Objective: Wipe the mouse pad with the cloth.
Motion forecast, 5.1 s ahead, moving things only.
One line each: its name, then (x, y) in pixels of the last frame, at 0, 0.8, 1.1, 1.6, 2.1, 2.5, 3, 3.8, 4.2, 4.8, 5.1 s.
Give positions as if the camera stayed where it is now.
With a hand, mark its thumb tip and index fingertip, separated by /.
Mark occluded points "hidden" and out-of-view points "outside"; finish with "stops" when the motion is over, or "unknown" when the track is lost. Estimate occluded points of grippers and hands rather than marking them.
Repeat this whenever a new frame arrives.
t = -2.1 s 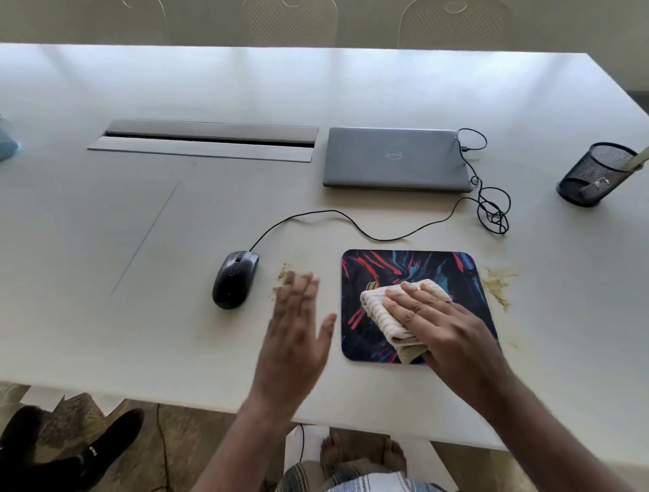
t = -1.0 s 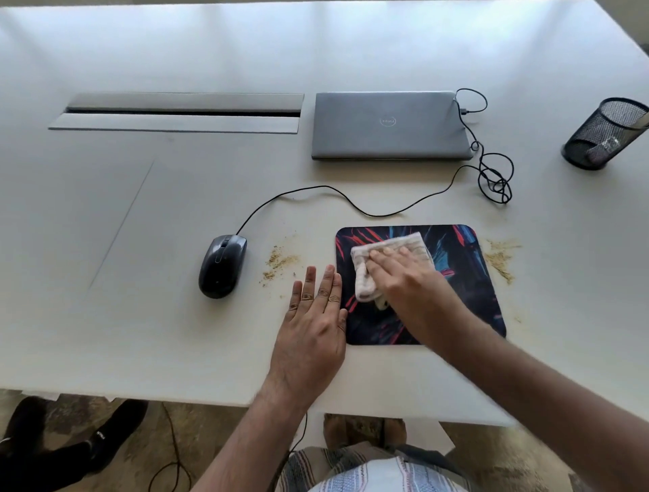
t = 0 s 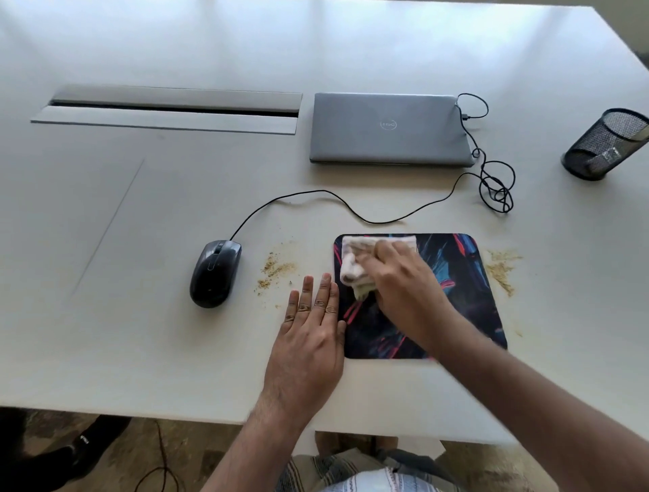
folded white striped cloth: (373, 261) (377, 299) (369, 245) (375, 265) (373, 282) (371, 259) (372, 275) (368, 256) (369, 297) (377, 268) (390, 261)
right hand: (387, 276)/(372, 256) (390, 315)/(374, 296) (388, 268)/(372, 251) (390, 294)/(373, 272) (387, 299)/(367, 278) (384, 276)/(367, 256) (380, 298)/(361, 275) (378, 279)/(358, 260) (374, 314)/(360, 293) (389, 293)/(373, 273) (395, 276)/(385, 255)

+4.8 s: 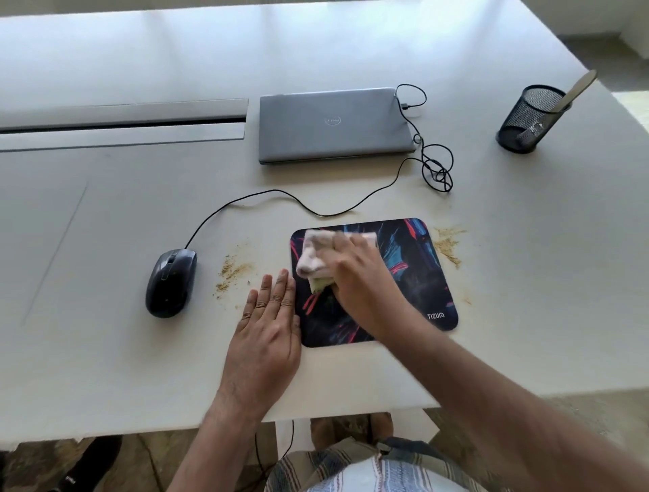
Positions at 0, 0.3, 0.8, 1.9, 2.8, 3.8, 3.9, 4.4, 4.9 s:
folded white striped cloth: (330, 257) (342, 249) (355, 230) (385, 245) (395, 246) (376, 293) (350, 321) (382, 331) (405, 295)
right hand: (343, 279)/(327, 262) (348, 262)/(337, 244) (364, 251)/(353, 230) (394, 267)/(388, 242) (397, 260)/(397, 239) (366, 320)/(363, 299) (350, 349)/(344, 326) (389, 357)/(381, 329) (399, 315)/(396, 289)

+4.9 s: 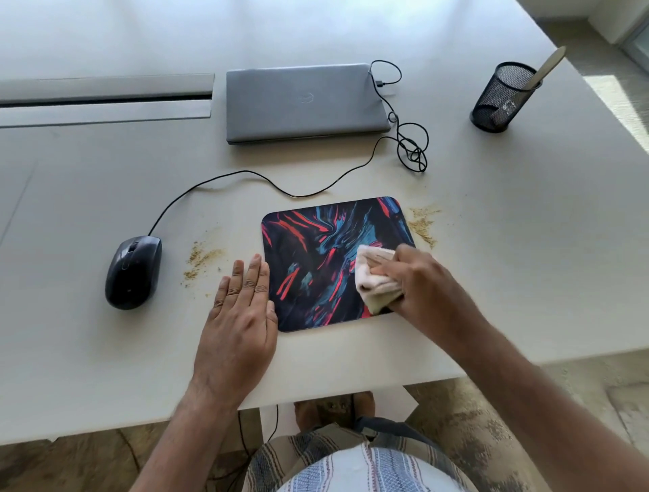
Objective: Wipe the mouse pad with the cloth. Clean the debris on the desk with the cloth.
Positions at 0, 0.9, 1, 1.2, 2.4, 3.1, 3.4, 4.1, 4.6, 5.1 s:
folded white striped cloth: (380, 276) (346, 295) (363, 257) (325, 293) (302, 266) (256, 287) (221, 277) (228, 178) (200, 196) (179, 257)
left hand: (265, 303)/(259, 263) (264, 304)/(257, 265) (264, 304)/(258, 264) (263, 303)/(257, 264) (269, 264)/(297, 265) (210, 283)/(240, 272) (169, 277)/(201, 266) (90, 264)/(83, 236) (95, 291)/(91, 258) (99, 288)/(87, 257)
right hand: (375, 296)/(372, 271) (349, 319)/(340, 291) (358, 280)/(356, 255) (326, 318)/(316, 299) (304, 296)/(304, 264) (271, 274)/(271, 198) (248, 281)/(245, 247) (234, 181)/(229, 156) (210, 202)/(214, 190) (188, 266)/(195, 255)

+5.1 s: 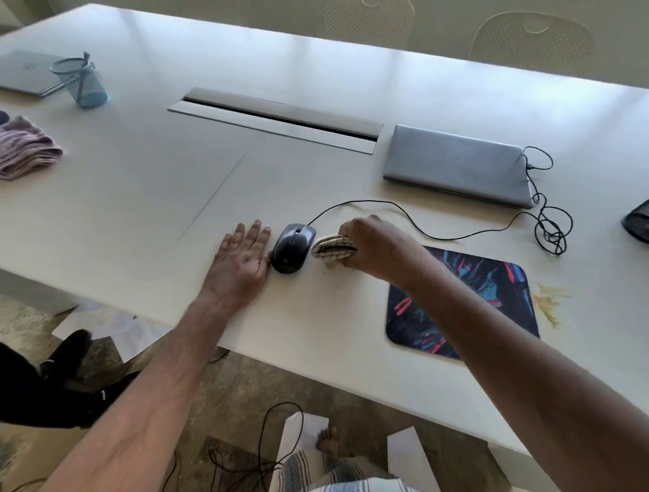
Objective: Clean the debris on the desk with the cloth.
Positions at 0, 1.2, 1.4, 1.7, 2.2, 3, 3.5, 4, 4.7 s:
folded white striped cloth: (338, 249) (282, 389) (319, 326) (377, 227) (333, 242) (288, 374) (364, 218) (338, 260) (292, 381)
left hand: (267, 250)/(264, 226) (259, 277)/(256, 249) (262, 270)/(256, 251) (262, 265)/(255, 256) (261, 258)/(256, 234) stops
right hand: (341, 258)/(349, 251) (283, 384)/(290, 381) (323, 320)/(338, 317) (383, 232)/(389, 220) (345, 253)/(345, 246) (303, 362)/(307, 351) (380, 231)/(383, 213) (369, 277)/(356, 261) (321, 390)/(321, 361)

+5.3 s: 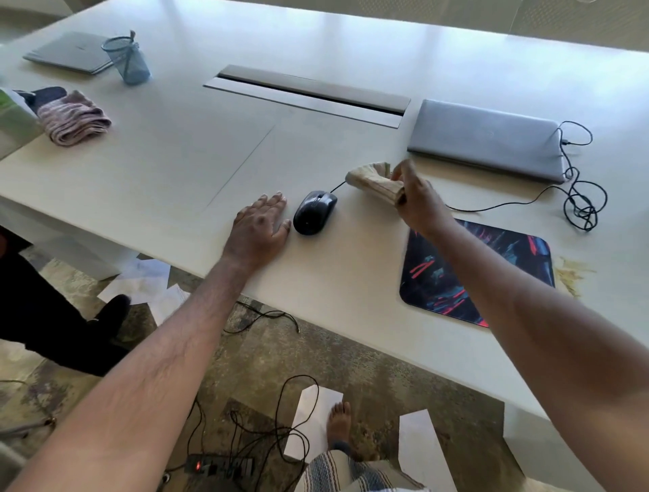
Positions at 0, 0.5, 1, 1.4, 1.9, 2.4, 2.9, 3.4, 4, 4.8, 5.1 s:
folded white striped cloth: (376, 183) (356, 228) (285, 362) (345, 314) (551, 250) outside (635, 255) (629, 251) (582, 256) (595, 346) (621, 415)
black mouse pad with red and blue pattern: (479, 274) (479, 274) (479, 274) (479, 274) (479, 274) (479, 274) (480, 276) (473, 272) (459, 265) stops
left hand: (285, 223)/(281, 201) (283, 223)/(280, 200) (287, 225)/(281, 201) (276, 221)/(278, 196) (390, 239)/(385, 212) (459, 270)/(451, 236) (561, 316)/(571, 295) (552, 316)/(553, 301) (500, 268)/(485, 234) stops
right hand: (401, 199)/(398, 181) (378, 245)/(376, 223) (325, 367)/(307, 342) (369, 324)/(373, 299) (569, 266)/(599, 256) outside outside (648, 278)/outside (602, 273)/(591, 254) (610, 353)/(599, 343) (646, 421)/(630, 404)

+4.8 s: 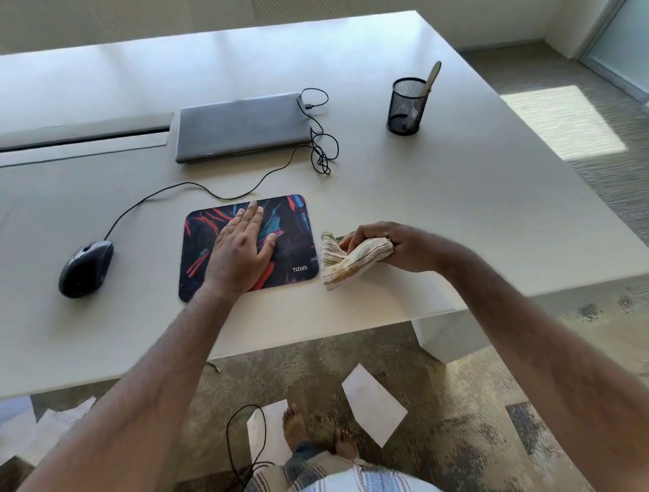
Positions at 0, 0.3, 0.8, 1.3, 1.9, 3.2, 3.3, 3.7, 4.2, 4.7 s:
folded white striped cloth: (353, 259) (377, 300) (457, 338) (407, 198) (404, 288) (377, 167) (368, 168) (369, 215) (410, 310) (439, 362)
right hand: (363, 259)/(354, 255) (391, 295)/(378, 289) (470, 332)/(451, 323) (415, 218)/(410, 198) (416, 289)/(404, 283) (400, 180)/(391, 168) (393, 183)/(381, 170) (389, 223)/(379, 216) (423, 298)/(407, 298) (452, 350)/(436, 346)

